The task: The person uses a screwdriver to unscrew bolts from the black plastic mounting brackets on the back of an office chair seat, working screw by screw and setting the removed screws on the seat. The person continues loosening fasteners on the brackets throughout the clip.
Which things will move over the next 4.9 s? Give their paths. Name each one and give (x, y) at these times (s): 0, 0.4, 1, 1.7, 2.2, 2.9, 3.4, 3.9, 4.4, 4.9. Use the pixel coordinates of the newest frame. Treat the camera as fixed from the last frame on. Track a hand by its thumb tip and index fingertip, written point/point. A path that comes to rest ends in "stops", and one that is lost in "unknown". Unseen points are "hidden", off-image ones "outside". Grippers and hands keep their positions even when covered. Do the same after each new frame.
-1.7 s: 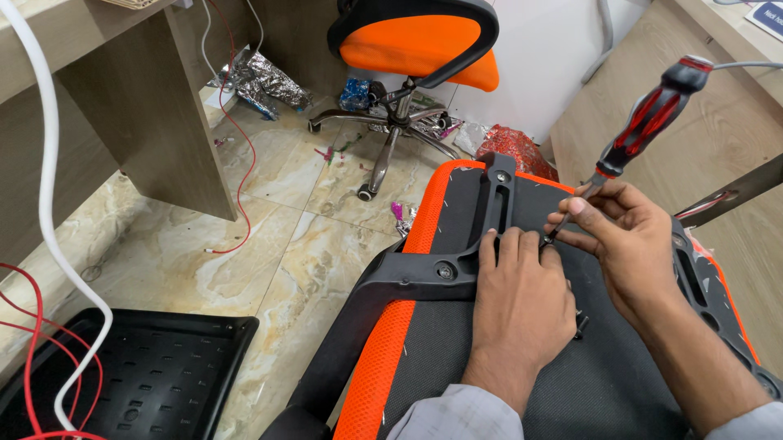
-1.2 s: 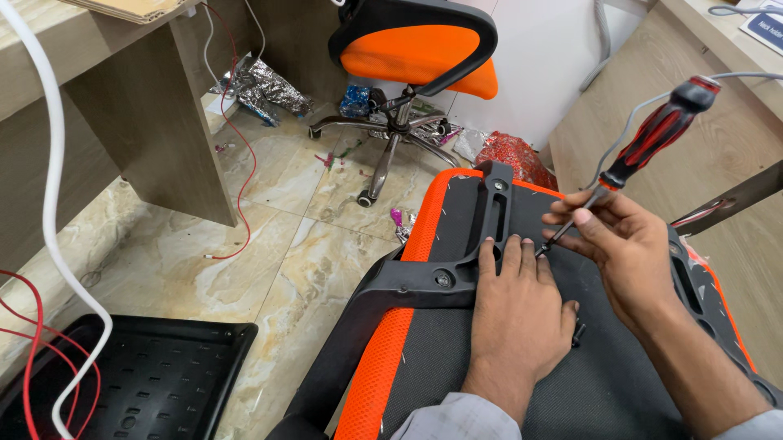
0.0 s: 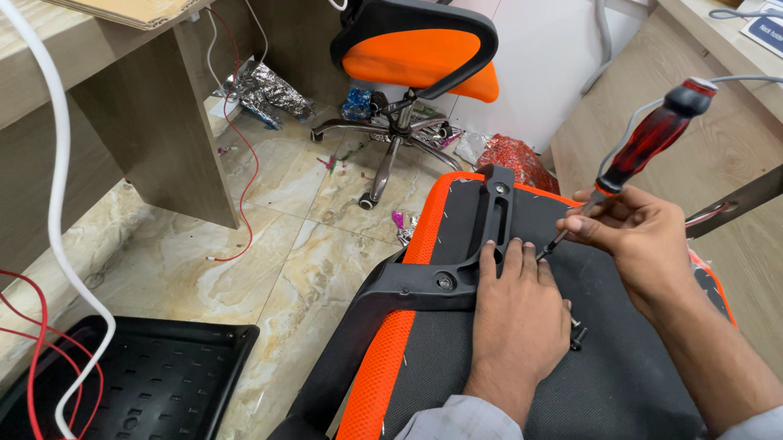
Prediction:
red and black screwdriver: (624, 167) (621, 164) (624, 165) (627, 169) (621, 165) (612, 159) (626, 165) (597, 185) (703, 271) outside
black screw: (543, 253) (544, 251) (545, 251) (543, 254) (546, 253) (547, 253) (547, 254) (550, 271) hidden hidden
left hand: (566, 302)/(535, 258) (565, 299)/(536, 258) (566, 300)/(535, 261) (569, 302)/(536, 260) (570, 304)/(541, 255) (565, 301)/(537, 265) (573, 304)/(542, 262) (566, 306)/(541, 273) (586, 326)/(577, 315) (596, 361)/(578, 295)
right hand: (576, 219)/(579, 197) (569, 218)/(568, 206) (579, 221)/(575, 196) (578, 223)/(570, 200) (571, 224)/(565, 209) (574, 220)/(573, 206) (574, 221)/(575, 210) (581, 237)/(574, 223) (646, 296)/(649, 282) (727, 353)/(734, 335)

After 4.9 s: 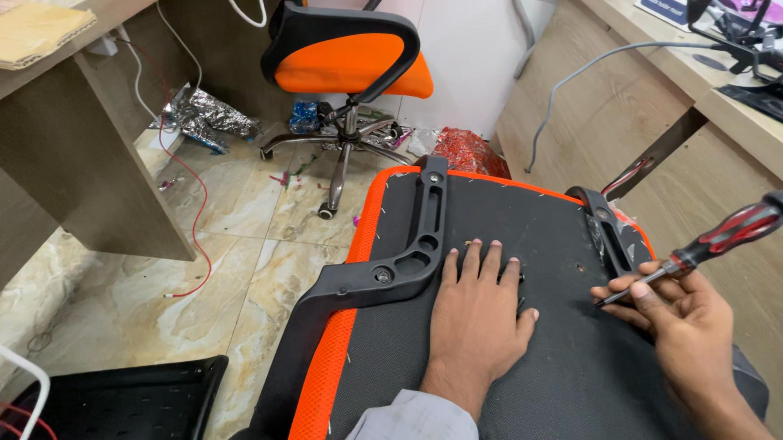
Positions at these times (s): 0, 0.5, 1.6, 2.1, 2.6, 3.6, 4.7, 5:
red and black screwdriver: (695, 254) outside outside outside outside outside outside outside
metal bolt with washer: (679, 323) (679, 323) (693, 329) (692, 326) (702, 338) (700, 328) stops
left hand: (531, 313)/(509, 258) (536, 304)/(524, 270) (551, 317)/(535, 277) (548, 323)/(537, 278) (553, 328)/(539, 283) (553, 335)/(538, 292) stops
right hand: (640, 286)/(644, 269) (746, 304)/(754, 293) (744, 300)/(772, 297) (733, 297)/(738, 287) outside outside (759, 305)/outside (752, 302)/(778, 278)

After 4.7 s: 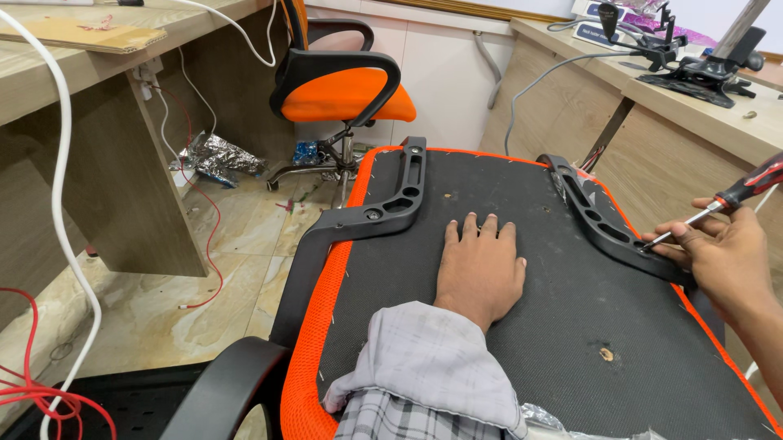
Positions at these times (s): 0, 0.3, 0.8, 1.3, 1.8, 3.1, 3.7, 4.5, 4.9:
red and black screwdriver: (728, 199) (719, 190) (725, 187) (728, 181) (733, 172) (708, 191) stops
right hand: (683, 227)/(699, 206) (676, 223)/(691, 202) (691, 198)/(698, 182) (709, 188)/(711, 175) (720, 181)/(754, 141) (752, 125)/(762, 156) (739, 137)/(746, 132) (750, 151)/(730, 154) (741, 151)/(726, 151)

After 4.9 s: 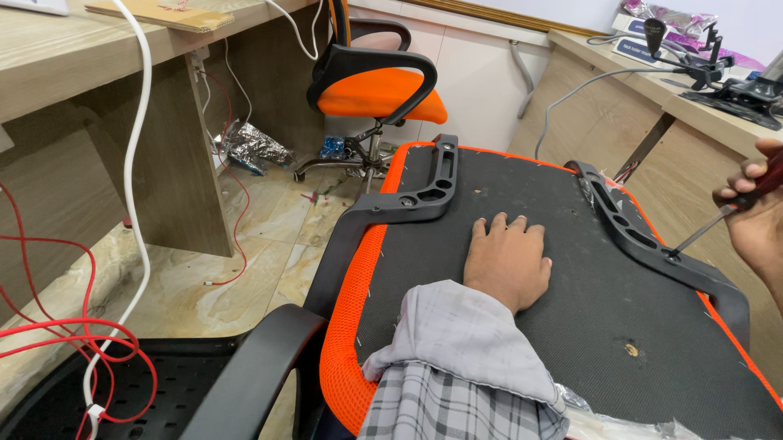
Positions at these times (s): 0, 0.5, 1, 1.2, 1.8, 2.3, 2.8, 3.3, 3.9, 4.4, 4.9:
red and black screwdriver: (744, 199) (752, 206) (752, 214) (756, 209) (758, 201) (746, 171) (705, 172) (727, 183) (726, 189) (720, 182) (719, 189)
left hand: (545, 262)/(531, 239) (543, 262)/(531, 237) (544, 262)/(533, 232) (543, 262)/(531, 231) (541, 261)/(535, 224) (539, 267)/(533, 226) (539, 263)/(530, 226) (538, 264)/(529, 230) (540, 268)/(530, 238) stops
right hand: (782, 165)/(766, 165) outside/(768, 174) (702, 230)/(722, 221) (698, 234)/(722, 211) (709, 214)/(706, 228) (690, 220)/(697, 220) (668, 227)/(671, 218) (680, 231)/(676, 222) (680, 225)/(684, 225) (684, 223)/(732, 176) (686, 220)/(721, 186)

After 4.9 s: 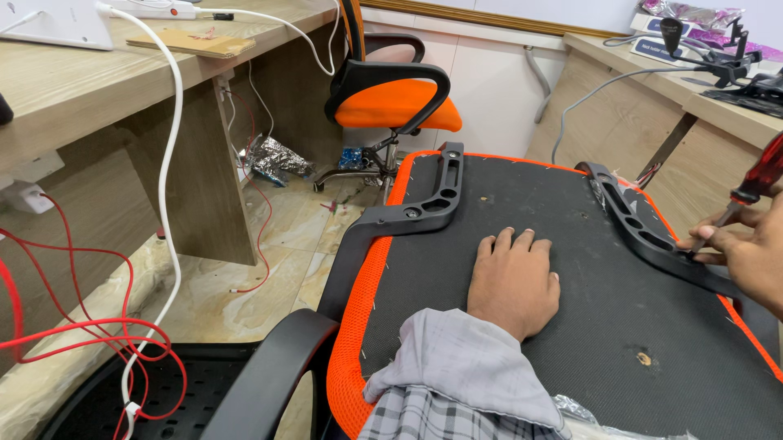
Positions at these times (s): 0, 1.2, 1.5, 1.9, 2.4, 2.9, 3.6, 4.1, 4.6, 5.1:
red and black screwdriver: (748, 191) (763, 190) (768, 193) (768, 193) (765, 200) (765, 194) (753, 189) (761, 188) (752, 184) (760, 189)
right hand: (713, 224)/(750, 187) (722, 196)/(751, 188) (742, 194)/(760, 178) (755, 201)/(763, 171) (735, 209)/(755, 204) (709, 230)/(736, 195) (716, 226)/(706, 216) (727, 226)/(721, 213) (713, 227)/(711, 215) (710, 229)/(719, 219)

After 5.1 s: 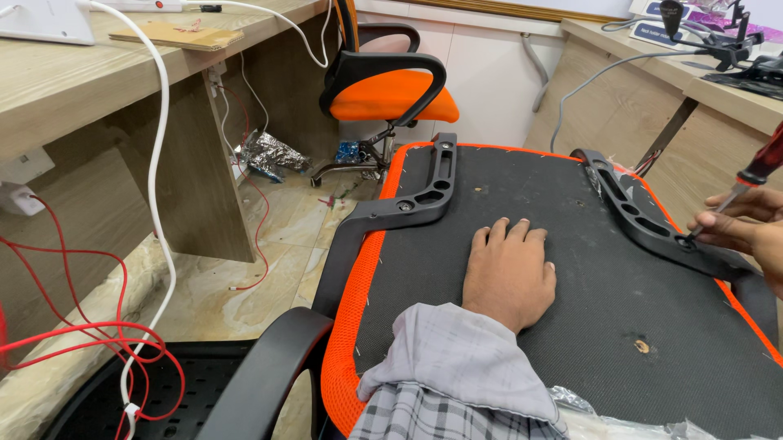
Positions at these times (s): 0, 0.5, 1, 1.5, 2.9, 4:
red and black screwdriver: (754, 174) (753, 174) (757, 173) (758, 178) (767, 190) (770, 195)
right hand: (704, 215)/(714, 205) (704, 211)/(708, 208) (704, 211)/(705, 208) (719, 212)/(707, 200) (728, 208)/(731, 199) (735, 211)/(732, 209)

